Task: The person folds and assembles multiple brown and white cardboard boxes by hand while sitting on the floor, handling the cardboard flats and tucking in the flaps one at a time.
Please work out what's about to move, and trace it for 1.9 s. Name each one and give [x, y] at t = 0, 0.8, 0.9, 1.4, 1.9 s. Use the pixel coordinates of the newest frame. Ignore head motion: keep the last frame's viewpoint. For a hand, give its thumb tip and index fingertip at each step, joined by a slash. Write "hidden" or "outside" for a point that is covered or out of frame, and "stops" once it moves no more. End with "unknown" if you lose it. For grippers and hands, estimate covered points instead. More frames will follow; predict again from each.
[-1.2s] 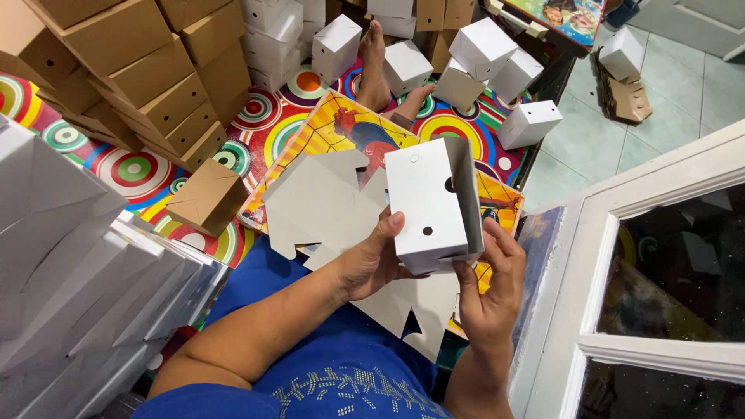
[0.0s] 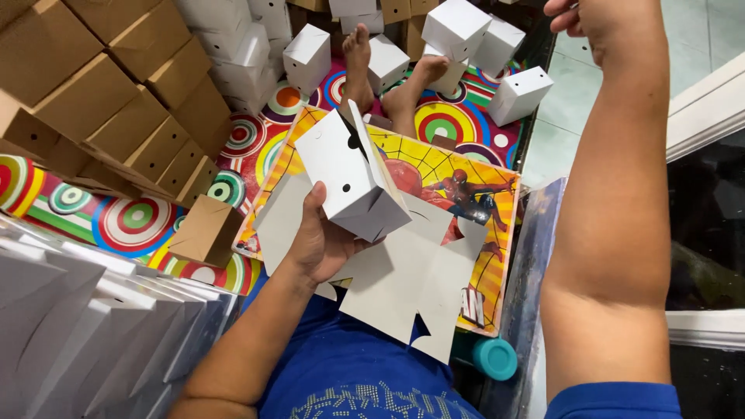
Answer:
white cardboard box with holes: [352, 175] [388, 173] [394, 187] [362, 187] [374, 190]
left hand: [321, 186]/[356, 180] [398, 258]/[321, 165] [404, 267]/[334, 156] [333, 183]/[381, 167] [338, 177]/[396, 182]
right hand: outside/[549, 12] [428, 219]/[431, 152] [434, 233]/[443, 162] [434, 264]/[435, 204] [412, 241]/[421, 224]

